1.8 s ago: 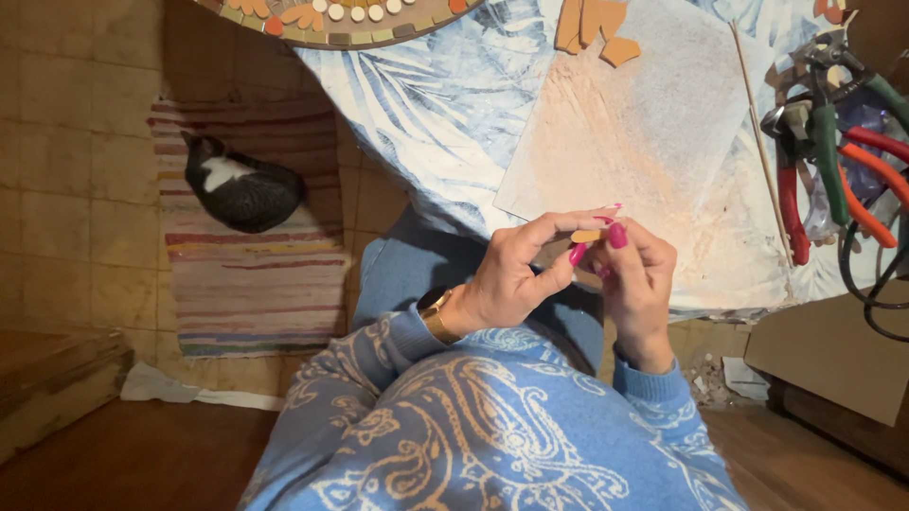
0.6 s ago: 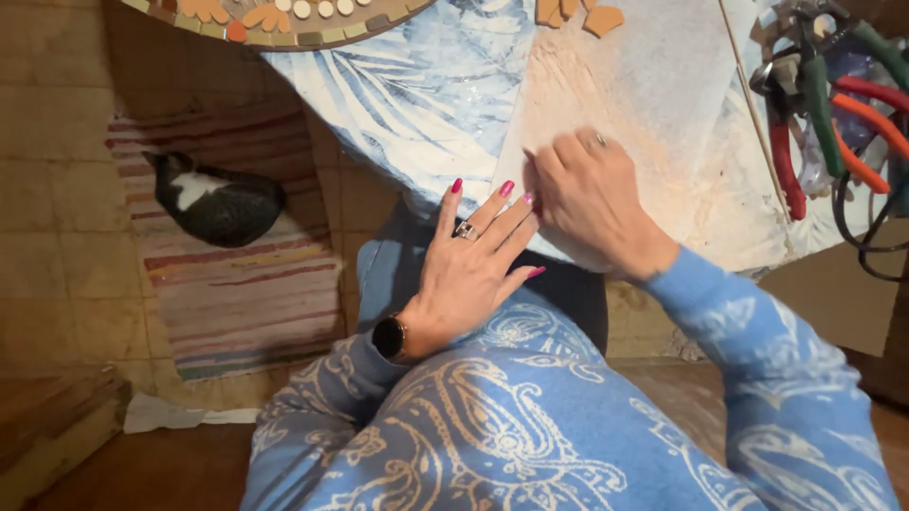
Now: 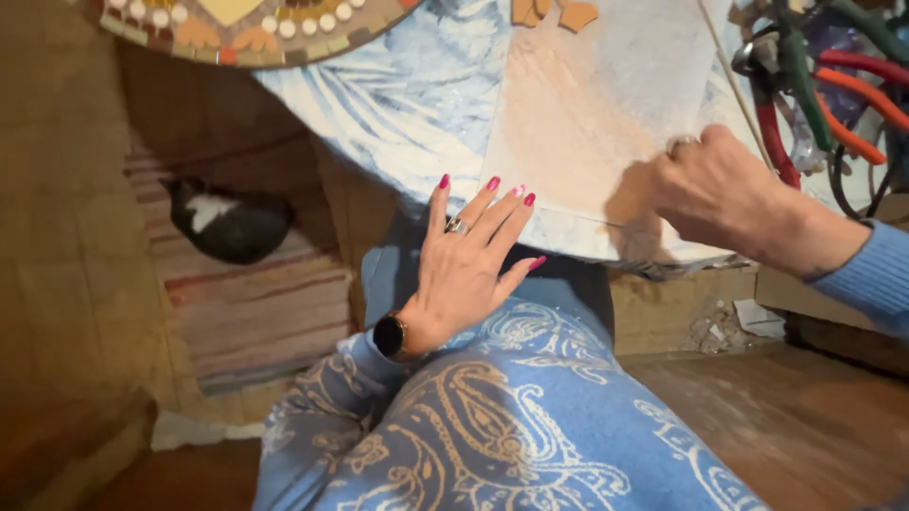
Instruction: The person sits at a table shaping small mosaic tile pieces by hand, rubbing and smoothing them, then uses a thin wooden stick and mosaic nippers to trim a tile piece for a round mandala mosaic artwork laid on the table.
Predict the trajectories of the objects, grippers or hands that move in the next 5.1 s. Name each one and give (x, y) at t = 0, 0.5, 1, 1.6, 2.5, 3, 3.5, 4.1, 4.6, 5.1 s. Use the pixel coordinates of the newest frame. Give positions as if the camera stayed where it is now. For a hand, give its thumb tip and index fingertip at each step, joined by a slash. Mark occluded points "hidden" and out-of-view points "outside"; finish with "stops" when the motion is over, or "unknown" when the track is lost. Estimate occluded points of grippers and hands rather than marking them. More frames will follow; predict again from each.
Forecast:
small orange petal-shaped tile piece: hidden (565, 215) (565, 222) (568, 231) hidden hidden (581, 232) (579, 245) (572, 245) (575, 237)
left hand: (533, 261)/(526, 202) (539, 237)/(559, 195) (541, 233)/(563, 199) (553, 250)/(568, 203) (532, 283)/(535, 217) (534, 284)/(533, 221) (567, 273)/(565, 201) (569, 251)/(582, 214) (558, 253)/(570, 222) (554, 248)/(569, 216)
right hand: (677, 191)/(692, 182) (576, 230)/(576, 238) (573, 235)/(566, 240) (573, 240)/(561, 236) (568, 205)/(572, 199) (529, 181)/(542, 178) (589, 224)/(587, 241) (587, 234)/(578, 241) (584, 239)/(574, 247) (585, 229)/(574, 240)

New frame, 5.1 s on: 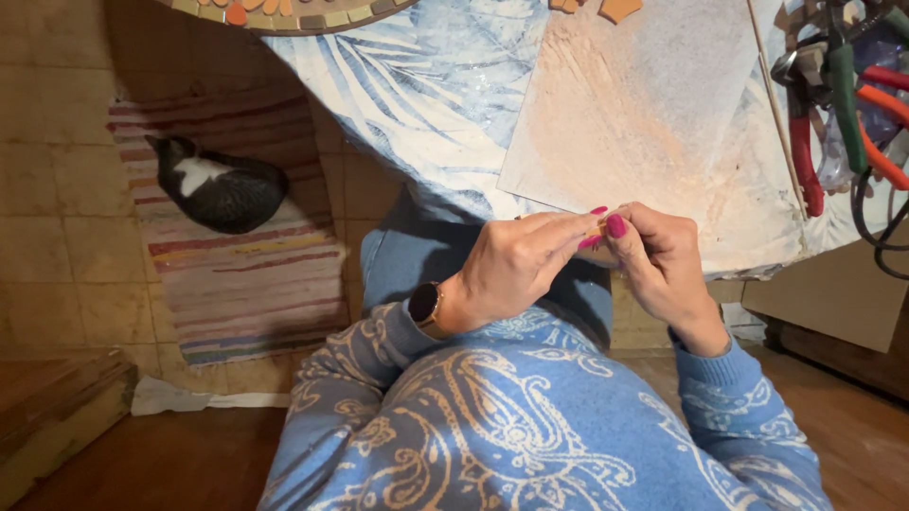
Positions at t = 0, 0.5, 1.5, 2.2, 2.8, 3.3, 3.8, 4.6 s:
small orange petal-shaped tile piece: (602, 229) (599, 219) hidden (626, 213) (621, 218) (604, 225) (603, 227) hidden
left hand: (581, 238)/(602, 206) (590, 235)/(593, 210) (557, 260)/(561, 198) (611, 253)/(626, 173) (607, 239)/(635, 199) (602, 244)/(623, 202) (597, 246)/(616, 211) (581, 237)/(606, 207)
right hand: (611, 221)/(597, 231) (607, 212)/(598, 232) (602, 189)/(603, 190) (639, 208)/(621, 222) (616, 224)/(604, 224) (617, 217)/(599, 236) (615, 224)/(596, 235) (624, 234)/(624, 226)

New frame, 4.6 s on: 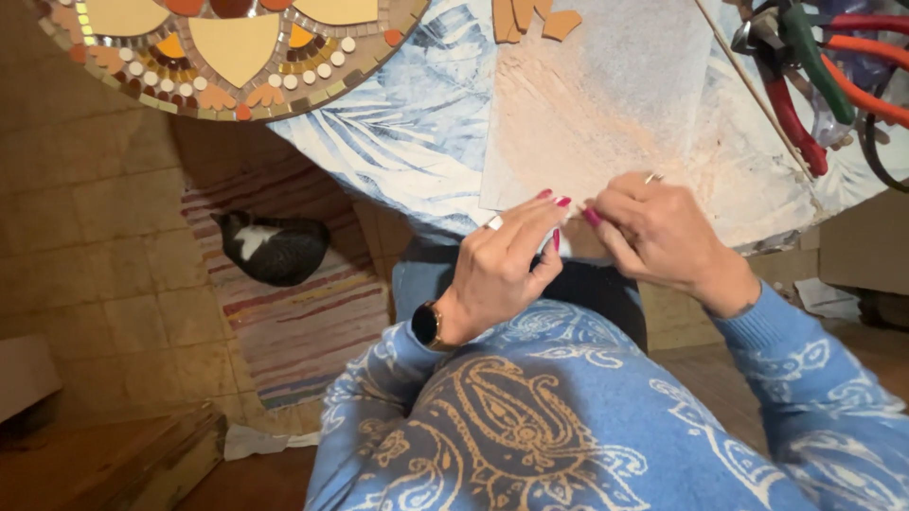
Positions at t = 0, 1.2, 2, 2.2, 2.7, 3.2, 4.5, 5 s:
small orange petal-shaped tile piece: hidden hidden (619, 216) (606, 224) (597, 233) (593, 231) hidden hidden
left hand: (550, 237)/(562, 205) (562, 280)/(562, 211) (554, 243)/(566, 194) (567, 238)/(587, 195) (573, 242)/(587, 213) (574, 244)/(591, 206) unknown
right hand: (600, 226)/(600, 218) (611, 192)/(622, 195) (628, 224)/(631, 228) (613, 228)/(619, 237) (608, 234)/(612, 241) (602, 235)/(597, 247) unknown

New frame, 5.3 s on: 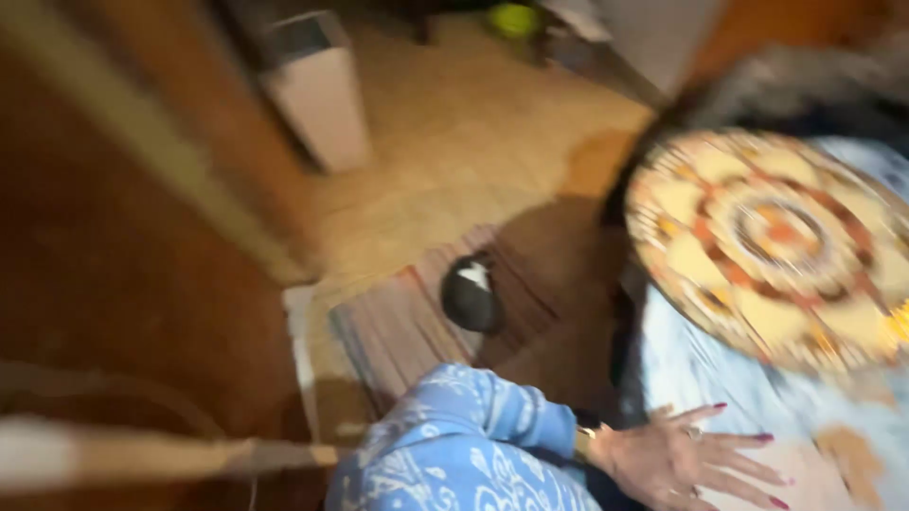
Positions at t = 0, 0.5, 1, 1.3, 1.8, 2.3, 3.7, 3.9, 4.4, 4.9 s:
left hand: outside/(775, 506) outside outside outside outside outside outside outside outside outside

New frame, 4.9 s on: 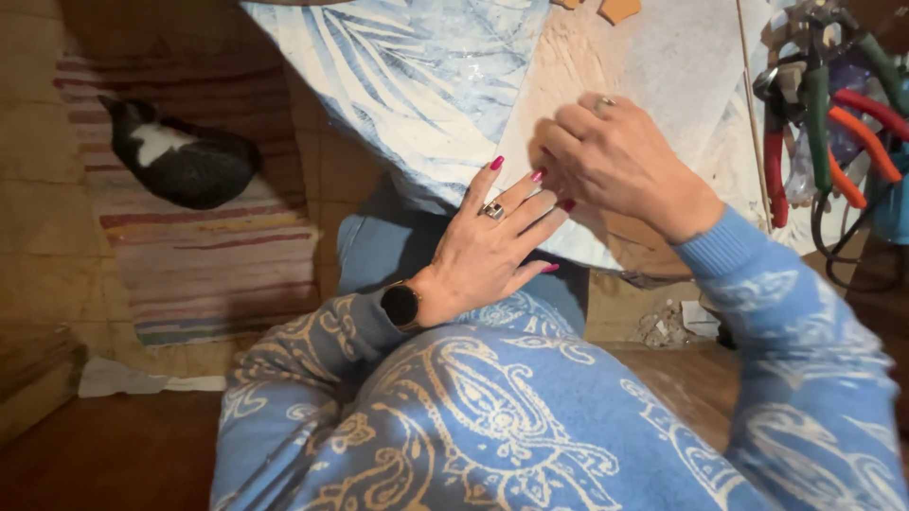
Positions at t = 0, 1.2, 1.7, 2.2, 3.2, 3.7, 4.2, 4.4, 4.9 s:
left hand: (544, 268)/(561, 208) (560, 247)/(581, 210) (557, 249)/(579, 210) (557, 250)/(576, 214) (560, 247)/(565, 216) (558, 248)/(561, 223) (554, 250)/(555, 222) (552, 250)/(553, 221) (569, 260)/(584, 235)
right hand: (554, 167)/(554, 149) (598, 245)/(582, 238) (585, 257)/(576, 238) (578, 245)/(576, 242) (578, 247)/(572, 242) (575, 248)/(567, 236) (583, 248)/(567, 238) (576, 250)/(565, 238) (591, 248)/(575, 245)

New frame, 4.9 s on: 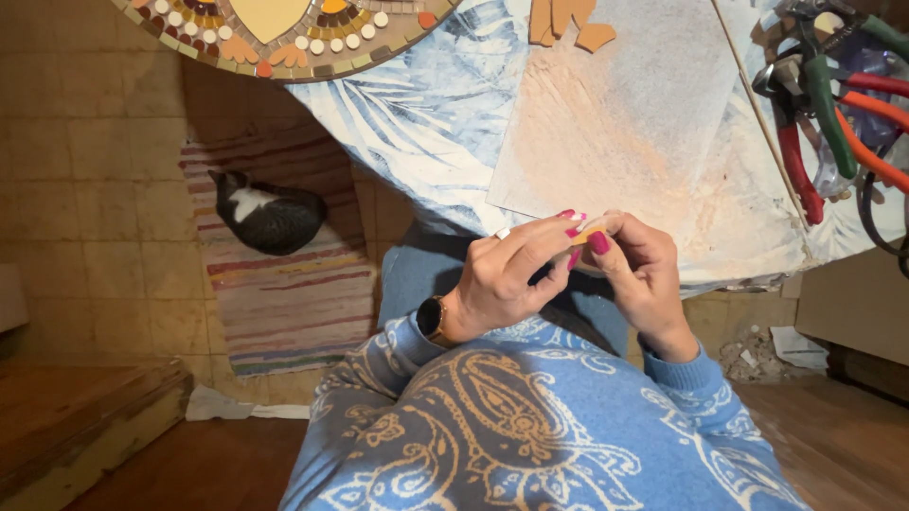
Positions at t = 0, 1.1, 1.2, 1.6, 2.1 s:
small orange petal-shaped tile piece: (585, 234) (601, 218) (603, 216) hidden hidden
left hand: (568, 251)/(573, 224) (578, 252)/(593, 206) (581, 259)/(591, 205) (566, 283)/(589, 203) (539, 231)/(581, 196)
right hand: (597, 241)/(584, 241) (598, 234)/(592, 236) (612, 229)/(607, 227) (616, 189)/(631, 193) (623, 137)/(634, 139)

